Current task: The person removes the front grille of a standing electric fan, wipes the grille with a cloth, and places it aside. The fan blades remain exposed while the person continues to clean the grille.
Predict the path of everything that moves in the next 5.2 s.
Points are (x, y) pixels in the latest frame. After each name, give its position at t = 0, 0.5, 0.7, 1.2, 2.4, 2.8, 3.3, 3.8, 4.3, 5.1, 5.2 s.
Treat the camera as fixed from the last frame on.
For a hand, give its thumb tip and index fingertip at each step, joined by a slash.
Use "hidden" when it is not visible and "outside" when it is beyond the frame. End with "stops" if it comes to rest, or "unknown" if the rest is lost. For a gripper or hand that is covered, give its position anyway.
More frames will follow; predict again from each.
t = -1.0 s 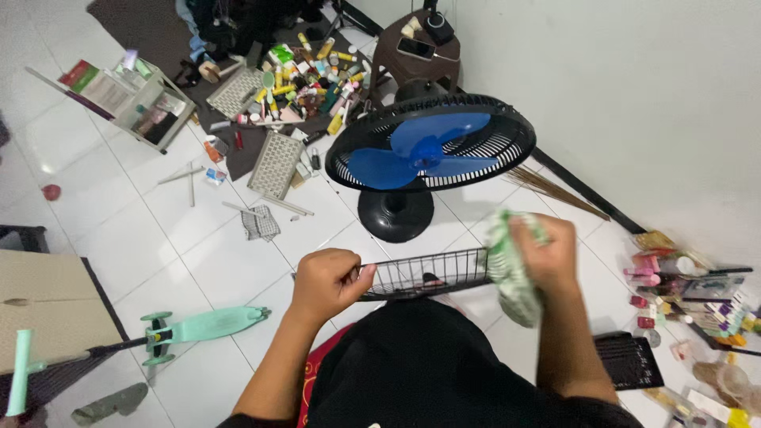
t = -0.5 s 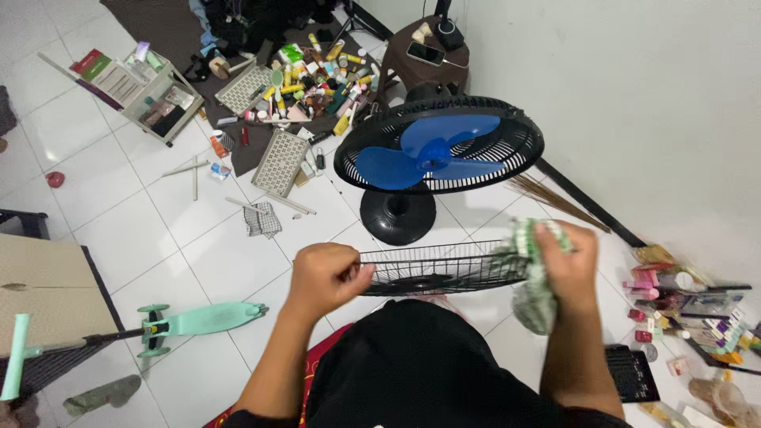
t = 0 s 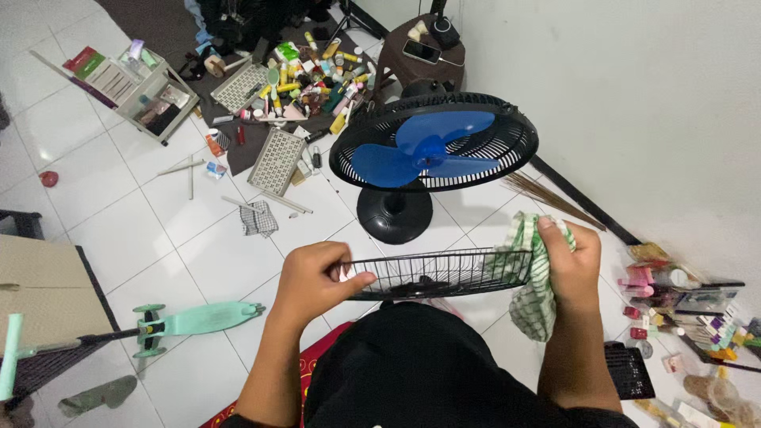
black wire fan grille: (422, 275) (425, 265) (416, 264) (394, 260) (410, 192) (396, 222) (429, 181) (445, 224) (464, 197) (426, 189) (424, 194)
green and white striped cloth: (534, 273) (538, 263) (518, 257) (493, 256) (603, 201) (573, 220) (665, 193) (468, 161) (471, 217) (432, 255) (423, 254)
left hand: (380, 277)/(347, 273) (382, 270)/(347, 264) (378, 257)/(340, 271) (400, 260)/(361, 278) (241, 250)/(256, 248) (236, 280)/(235, 273) (313, 241)/(303, 251) (404, 262)/(370, 274) (407, 263)/(369, 275) (316, 263)/(302, 277) (326, 269)/(310, 280)
right hand: (535, 217)/(529, 244) (540, 211)/(528, 225) (534, 221)/(529, 225) (502, 220)/(489, 236) (578, 198)/(565, 194) (598, 198)/(585, 188) (616, 217)/(612, 201) (469, 209)/(499, 159) (418, 261)/(432, 221) (399, 290)/(401, 253) (391, 295)/(387, 256)

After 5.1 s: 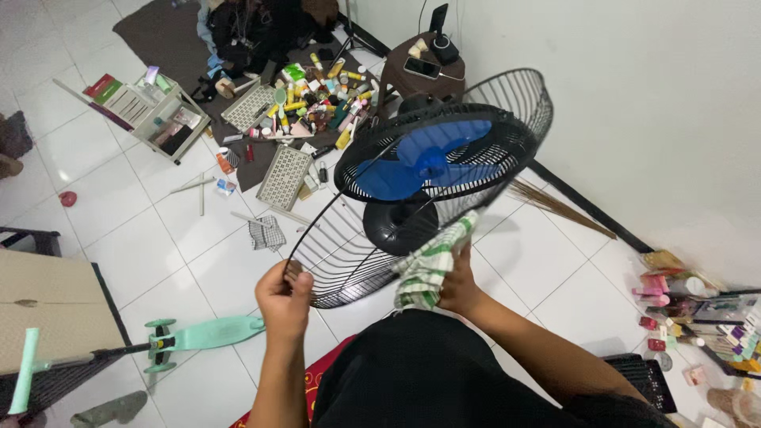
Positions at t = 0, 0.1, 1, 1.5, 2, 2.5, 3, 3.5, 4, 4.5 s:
black wire fan grille: (422, 196) (420, 201) (432, 181) (500, 220) (537, 222) (573, 252) (566, 324) (541, 323) (554, 348) (561, 331)
green and white striped cloth: (430, 262) (421, 261) (418, 270) (493, 257) (585, 251) (669, 245) (569, 309) (646, 284) (574, 320) (629, 268)
left hand: (315, 271)/(302, 285) (325, 277)/(309, 288) (256, 285)/(286, 309) (336, 290)/(355, 313) (388, 311)/(405, 332) (454, 307)/(451, 334) (566, 325)/(535, 338) (482, 336)/(447, 347) (567, 350)/(520, 363) (487, 336)/(455, 355)
right hand: (399, 298)/(399, 260) (391, 302)/(385, 263) (386, 301)/(397, 265) (464, 318)/(486, 265) (539, 321)/(586, 266) (595, 315)/(639, 269) (574, 318)/(575, 290) (657, 252)/(641, 253) (571, 327)/(577, 312) (655, 255)/(646, 249)

